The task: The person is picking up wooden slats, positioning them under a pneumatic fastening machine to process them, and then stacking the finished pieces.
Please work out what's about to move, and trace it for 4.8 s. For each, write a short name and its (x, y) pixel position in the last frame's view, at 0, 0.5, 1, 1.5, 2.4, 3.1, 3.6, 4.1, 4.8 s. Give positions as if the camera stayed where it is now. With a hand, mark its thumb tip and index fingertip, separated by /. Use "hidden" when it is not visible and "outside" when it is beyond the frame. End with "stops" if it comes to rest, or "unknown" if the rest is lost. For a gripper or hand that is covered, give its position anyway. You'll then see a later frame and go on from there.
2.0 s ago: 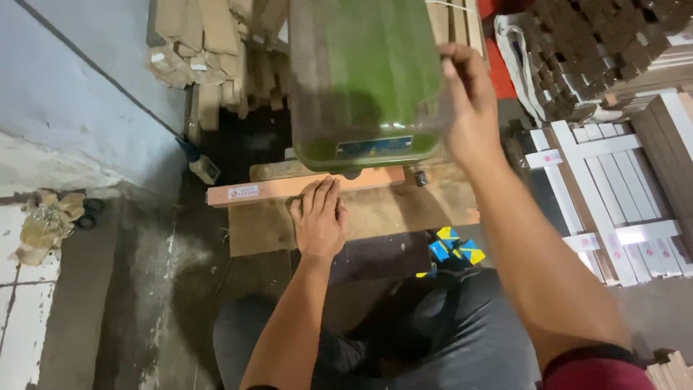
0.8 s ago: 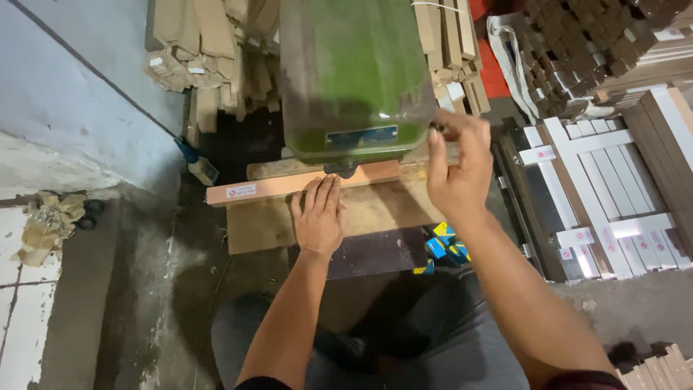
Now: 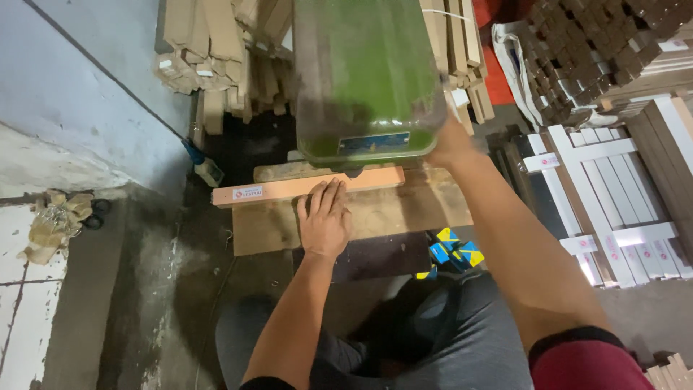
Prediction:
wooden slat with white label: (307, 185) (307, 186) (285, 194) (266, 191) stops
machine feed lever with black knobs: (442, 135) (424, 174) (424, 174) (424, 174) (418, 171) (437, 55) (443, 126) (432, 156) (439, 68)
left hand: (342, 207)/(344, 183) (313, 204)/(308, 189) (202, 201)/(188, 201) (185, 204)/(165, 205) (341, 205)/(339, 184) (341, 208)/(338, 182) (338, 207)/(339, 184) (342, 209)/(341, 182) (344, 211)/(342, 182)
right hand: (421, 125)/(420, 115) (409, 183)/(412, 184) (378, 189)/(379, 190) (358, 181)/(360, 185) (418, 175)/(412, 184) (435, 52)/(424, 50) (449, 134)/(440, 117) (437, 165)/(431, 154) (433, 64)/(432, 60)

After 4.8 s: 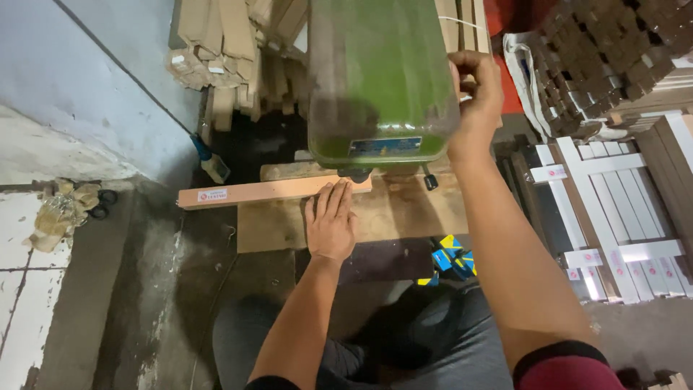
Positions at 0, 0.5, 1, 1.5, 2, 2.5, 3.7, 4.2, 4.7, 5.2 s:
wooden slat with white label: (275, 190) (274, 190) (276, 190) (313, 205) (411, 191) (406, 184) (405, 185) (403, 185) stops
machine feed lever with black knobs: (455, 74) (444, 158) (431, 179) (431, 179) (431, 179) (431, 179) (445, 173) (433, 180) (435, 181) (424, 175)
left hand: (350, 213)/(349, 184) (349, 212)/(350, 187) (240, 194)/(214, 191) (240, 206)/(218, 211) (351, 205)/(339, 186) (350, 196)/(343, 176) (347, 197)/(342, 177) (349, 197)/(341, 177) (342, 190)/(338, 183) (341, 190)/(337, 182)
right hand: (450, 70)/(448, 65) (428, 164)/(429, 159) (378, 191)/(379, 191) (408, 202)/(411, 199) (510, 186)/(516, 186) (509, 184)/(518, 175) (424, 172)/(431, 180) (434, 197)/(429, 187) (429, 191)/(426, 172) (430, 179)/(427, 187)

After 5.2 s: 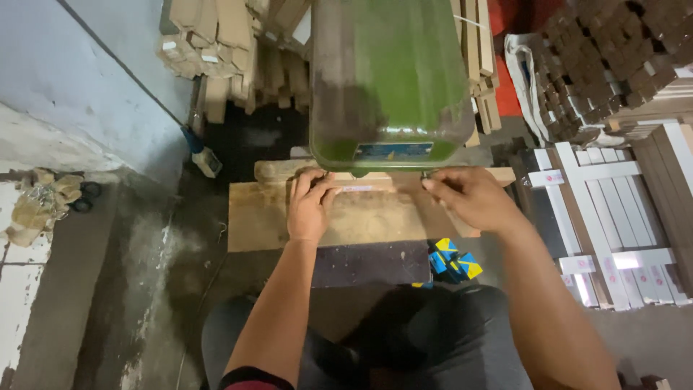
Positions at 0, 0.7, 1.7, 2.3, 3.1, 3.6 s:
wooden slat with white label: (401, 181) (401, 178) (302, 193) (292, 190) stops
machine feed lever with black knobs: (426, 177) (429, 181) (428, 181) (428, 181) (425, 173) (444, 162)
left hand: (338, 189)/(334, 180) (338, 188)/(333, 179) (237, 201)/(216, 180) (353, 197)/(345, 175) stops
right hand: (432, 181)/(429, 189) (434, 178)/(438, 185) (393, 207)/(399, 185) (376, 198)/(390, 175) (419, 174)/(425, 187) (420, 156)/(425, 147)

